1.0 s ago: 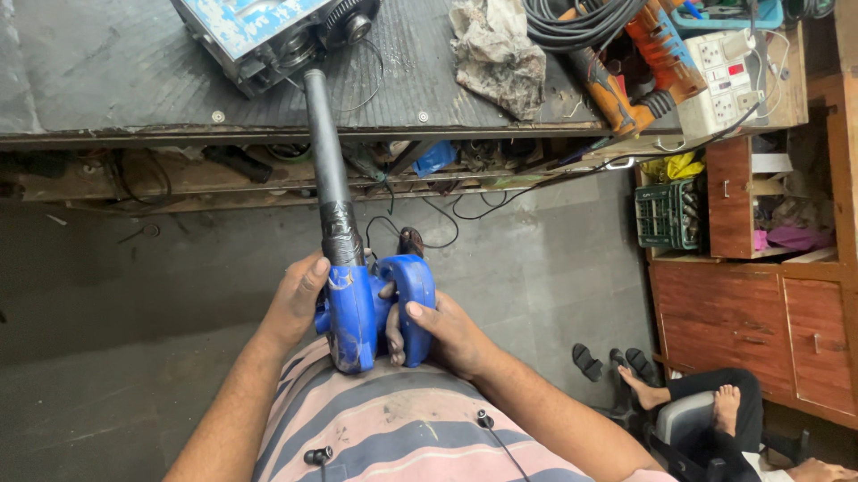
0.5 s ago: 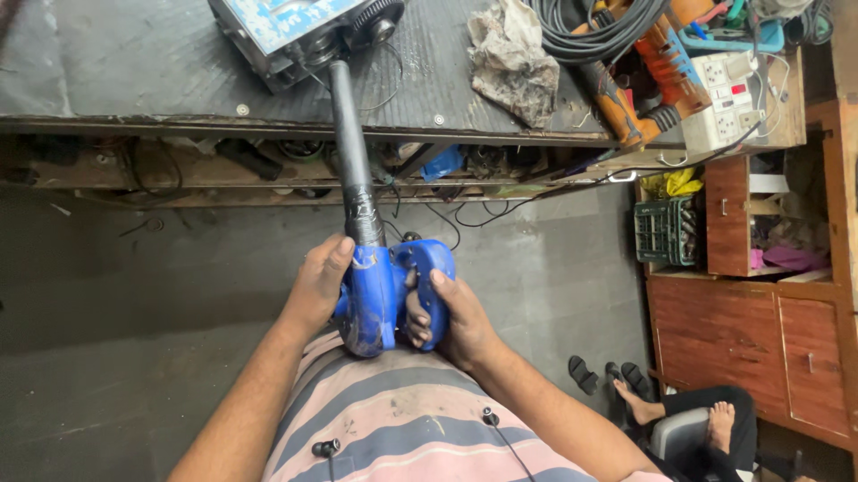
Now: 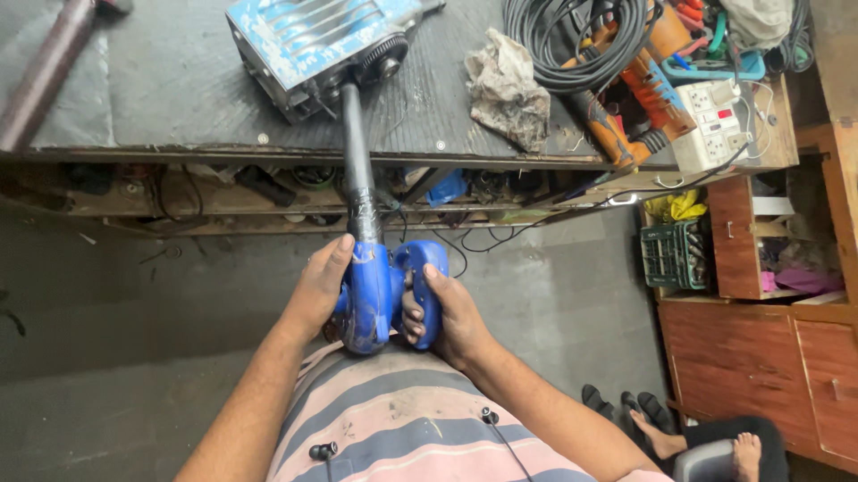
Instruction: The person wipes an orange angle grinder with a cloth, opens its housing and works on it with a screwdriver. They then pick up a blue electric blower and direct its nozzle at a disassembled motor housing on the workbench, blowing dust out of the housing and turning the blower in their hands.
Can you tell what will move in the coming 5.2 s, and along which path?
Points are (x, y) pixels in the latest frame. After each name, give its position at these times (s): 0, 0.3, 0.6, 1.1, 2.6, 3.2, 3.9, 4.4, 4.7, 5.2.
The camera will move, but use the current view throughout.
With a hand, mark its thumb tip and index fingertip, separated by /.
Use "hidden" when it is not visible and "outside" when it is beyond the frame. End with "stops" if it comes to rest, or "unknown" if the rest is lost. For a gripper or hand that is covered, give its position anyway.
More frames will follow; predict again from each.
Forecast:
blue electric blower with black nozzle: (373, 269) (371, 262) (374, 258) (377, 258) (426, 244) (426, 248) (416, 250) (395, 251) (378, 251) (378, 256)
left hand: (353, 229)/(374, 251) (351, 220)/(378, 238) (353, 217)/(380, 237) (355, 217)/(381, 240) (407, 210)/(423, 226) (400, 218)/(414, 236) (390, 219)/(408, 240) (368, 217)/(394, 226) (350, 213)/(383, 223) (352, 220)/(378, 235)
right hand: (431, 265)/(408, 284) (430, 261)/(406, 279) (432, 258)/(408, 277) (434, 257)/(411, 276) (484, 243)/(456, 261) (480, 240)/(457, 261) (470, 243)/(448, 265) (448, 248)/(428, 267) (432, 259)/(413, 271) (428, 260)/(409, 276)

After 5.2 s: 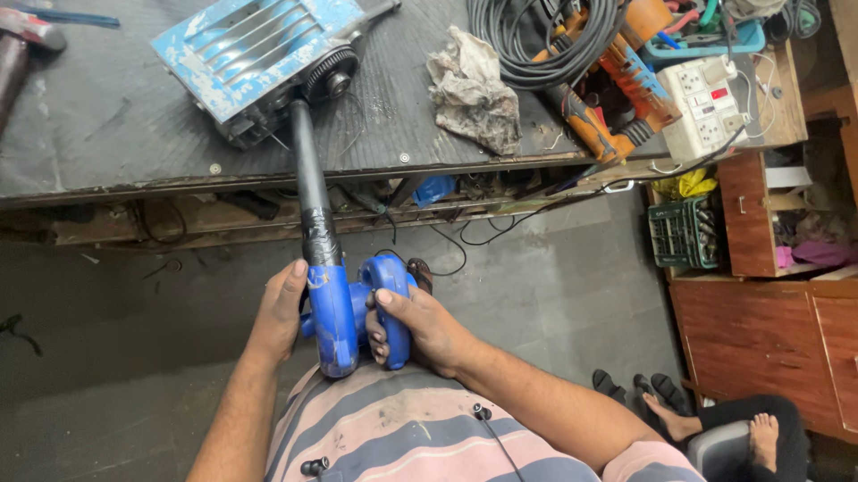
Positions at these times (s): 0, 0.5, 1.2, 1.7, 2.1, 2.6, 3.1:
blue electric blower with black nozzle: (334, 288) (349, 287) (380, 279) (404, 262) (425, 244) (468, 214) (504, 186)
left hand: (303, 254)/(340, 261) (316, 257)/(344, 269) (351, 251)/(364, 273) (379, 234)/(385, 260) (399, 221)/(409, 240) (442, 200)/(439, 221) (510, 208)/(468, 182)
right hand: (382, 292)/(369, 306) (396, 287)/(382, 302) (430, 271)/(413, 290) (454, 250)/(436, 272) (472, 230)/(455, 253) (520, 188)/(500, 216) (554, 145)/(535, 179)

